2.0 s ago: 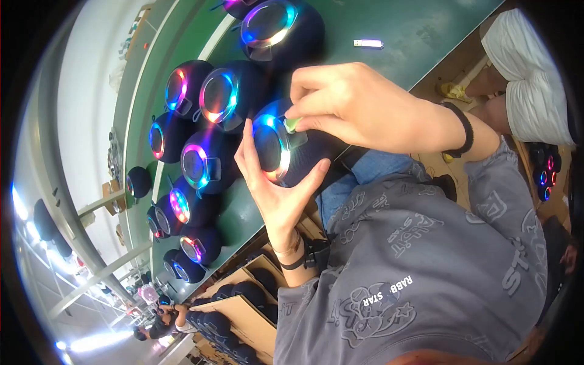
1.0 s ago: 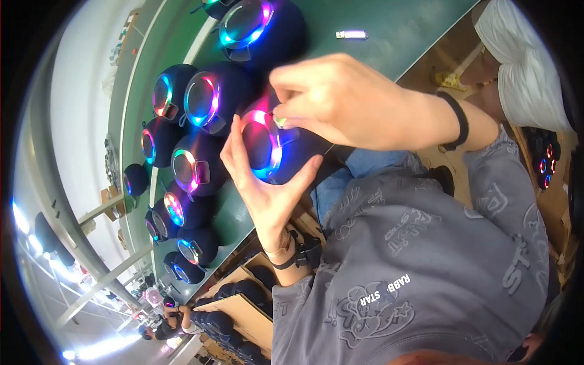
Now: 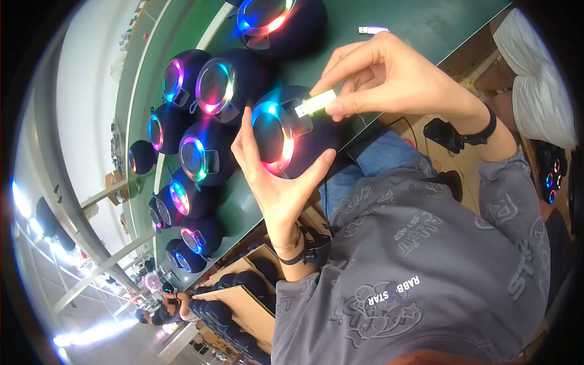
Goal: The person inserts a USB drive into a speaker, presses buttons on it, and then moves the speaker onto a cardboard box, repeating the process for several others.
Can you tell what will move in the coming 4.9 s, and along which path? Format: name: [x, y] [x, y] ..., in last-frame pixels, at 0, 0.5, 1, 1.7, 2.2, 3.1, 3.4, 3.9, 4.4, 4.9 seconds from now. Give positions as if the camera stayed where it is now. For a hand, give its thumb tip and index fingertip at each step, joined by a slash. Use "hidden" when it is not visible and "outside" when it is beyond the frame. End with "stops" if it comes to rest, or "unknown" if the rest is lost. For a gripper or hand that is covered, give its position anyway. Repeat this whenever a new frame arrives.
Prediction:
green USB drive: [316, 103] [289, 111] [284, 115] [320, 100] stops
purple USB drive: [373, 30] [373, 30] [373, 30] [373, 30] [373, 30] outside outside outside outside outside
round navy speaker with light ring: [282, 20] [282, 20] [282, 20] [282, 20] [282, 20] [304, 25] [308, 28] [308, 31] [301, 28] [301, 28]
left hand: [330, 152]/[247, 108] [325, 150]/[250, 109] [326, 156]/[247, 110] [340, 139]/[249, 101] [247, 70]/[245, 8] [321, 72]/outside [317, 66]/outside [304, 66]/outside stops
right hand: [331, 105]/[320, 98] [301, 110]/[296, 95] [297, 119]/[290, 108] [331, 110]/[319, 97] [370, 30]/[372, 10] [383, 2]/outside outside outside outside outside

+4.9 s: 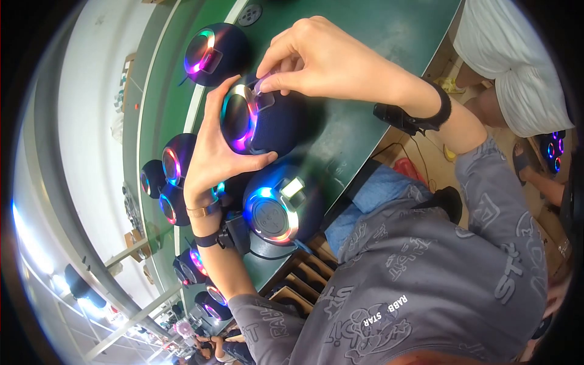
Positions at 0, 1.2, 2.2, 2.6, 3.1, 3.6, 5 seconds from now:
green USB drive: [292, 188] [292, 188] [314, 201] [315, 202] [314, 206] [317, 211] [317, 222]
purple USB drive: [260, 87] [334, 112] [361, 164] [360, 166] [361, 168] [365, 170] [368, 170]
round navy speaker with light ring: [263, 117] [290, 126] [322, 136] [322, 141] [319, 139] [323, 144] [324, 143]
left hand: [270, 154]/[239, 77] [257, 246]/[234, 232] [272, 230]/[240, 206] [273, 227]/[242, 204] [272, 226]/[240, 202] [273, 225]/[242, 198] [271, 231]/[244, 194]
right hand: [266, 87]/[266, 74] [279, 63]/[261, 47] [304, 136]/[293, 101] [308, 136]/[287, 99] [306, 143]/[288, 102] [312, 141]/[290, 102] [312, 144]/[293, 102]

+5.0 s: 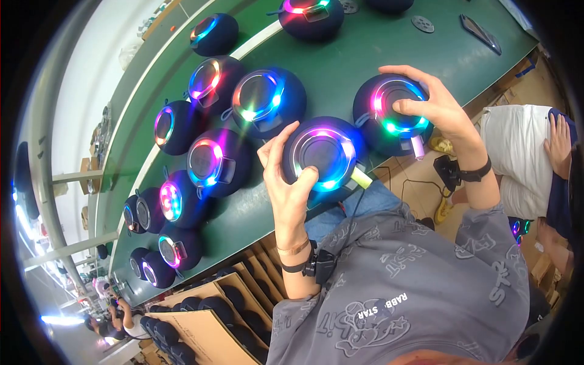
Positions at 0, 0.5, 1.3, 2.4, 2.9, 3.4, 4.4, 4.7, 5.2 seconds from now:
green USB drive: [360, 178] [360, 178] [360, 178] [361, 177] [359, 178] [363, 175] [355, 179] [355, 179] [366, 157]
purple USB drive: [418, 147] [418, 147] [417, 148] [418, 147] [417, 149] [414, 142] [412, 124] stops
round navy speaker with light ring: [392, 114] [393, 113] [394, 113] [393, 115] [393, 114] [388, 100] [390, 96] stops
round navy speaker with light ring: [214, 35] [214, 35] [214, 35] [214, 35] [214, 35] [214, 35] [254, 34] [249, 58] [260, 46]
left hand: [312, 170]/[295, 126] [315, 170]/[286, 127] [324, 166]/[287, 133] [309, 153]/[290, 132] [323, 148]/[289, 134] [360, 187]/[289, 127] [358, 201]/[289, 137] [347, 191]/[309, 127] [358, 176]/[305, 137]
right hand: [396, 105]/[382, 76] [398, 106]/[385, 74] [412, 114]/[389, 73] [402, 94]/[385, 73] [417, 102]/[392, 73] [388, 130]/[391, 55] [261, 49]/[227, 25] [271, 71]/[218, 51] [367, 170]/[370, 153]

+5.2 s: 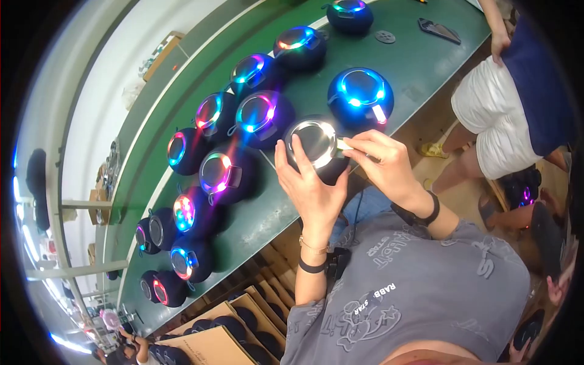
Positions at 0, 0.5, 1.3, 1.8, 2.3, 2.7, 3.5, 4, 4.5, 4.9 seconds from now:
green USB drive: [345, 144] [397, 82] stops
purple USB drive: [379, 114] [379, 114] [390, 95] [379, 96] stops
round navy speaker with light ring: [317, 149] [315, 149] [315, 149] [310, 166] [314, 143] [318, 146] outside outside outside outside
round navy speaker with light ring: [360, 99] [360, 99] [352, 92] [246, 210] [271, 208] [266, 216] outside outside outside outside
left hand: [344, 167]/[295, 134] [363, 133]/[390, 75] [372, 116]/[349, 60] [294, 238]/[198, 219] [307, 230]/[221, 205] [298, 221]/[234, 249] outside outside outside outside
right hand: [348, 154]/[347, 140] [399, 84]/[399, 78] [398, 96]/[398, 90] [328, 171]/[298, 125] [324, 163]/[313, 102] [324, 158]/[317, 108] outside outside outside outside

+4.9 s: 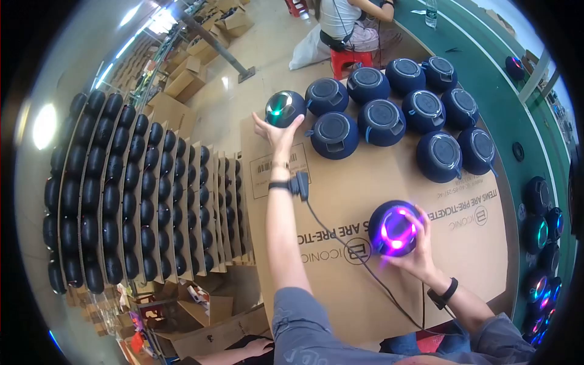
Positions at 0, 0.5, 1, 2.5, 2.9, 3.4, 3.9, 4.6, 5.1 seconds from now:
round navy speaker with light ring: [395, 229] [301, 191] [248, 132] hidden hidden hidden hidden [360, 242] [360, 242]
round navy speaker with light ring: [531, 337] [531, 337] [531, 337] [531, 337] [531, 337] [531, 337] [531, 337] [531, 337] [509, 361]
left hand: [299, 116]/[256, 113] [292, 196]/[283, 192] [236, 127]/[235, 144] [447, 308]/[440, 316] [523, 323]/[514, 334] [516, 339]/[511, 338] [516, 339]/[511, 338] unknown
right hand: [384, 257]/[408, 214] [325, 250]/[338, 198] unknown

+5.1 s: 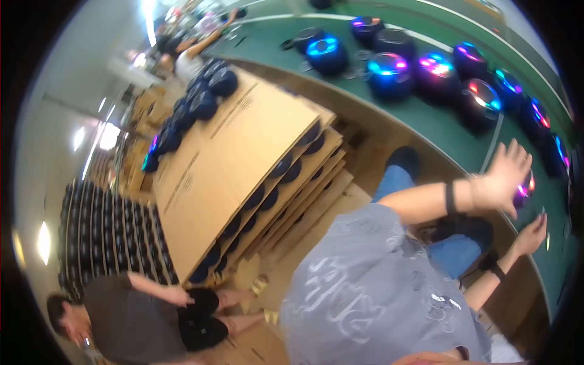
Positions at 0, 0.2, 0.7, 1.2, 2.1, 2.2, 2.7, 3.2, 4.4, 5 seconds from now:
green USB drive: [547, 241] [547, 241] [547, 241] [547, 241] [547, 241] [546, 241] [519, 179] [504, 137] [483, 151] [476, 149]
purple USB drive: [543, 213] [537, 210] [538, 202] [536, 192] [546, 191] [546, 191] [546, 191] [546, 191] hidden [512, 192]
round navy speaker with light ring: [516, 187] [514, 179] [512, 182] [512, 184] [530, 172] [530, 172] [530, 172] [530, 172] [529, 172] [519, 177]
round navy speaker with light ring: [479, 103] [479, 103] [479, 103] [479, 103] [479, 103] [479, 103] [486, 137] [483, 138] [483, 133] [482, 133]
left hand: [512, 213]/[526, 158] [500, 203]/[526, 158] [507, 205]/[521, 157] [508, 205]/[523, 159] [502, 160]/[535, 122] [480, 134]/[506, 98] [478, 161]/[506, 118] [479, 158]/[490, 114] [467, 154]/[477, 84] [473, 113]/[480, 105]
right hand: [539, 215]/[544, 214] [538, 216]/[538, 210] [541, 215]/[545, 209] [540, 200]/[542, 196] [549, 242]/[557, 237] [545, 243]/[550, 241] [524, 187]/[528, 179] [513, 143]/[512, 139] [524, 203]/[543, 150] [535, 176]/[537, 163]

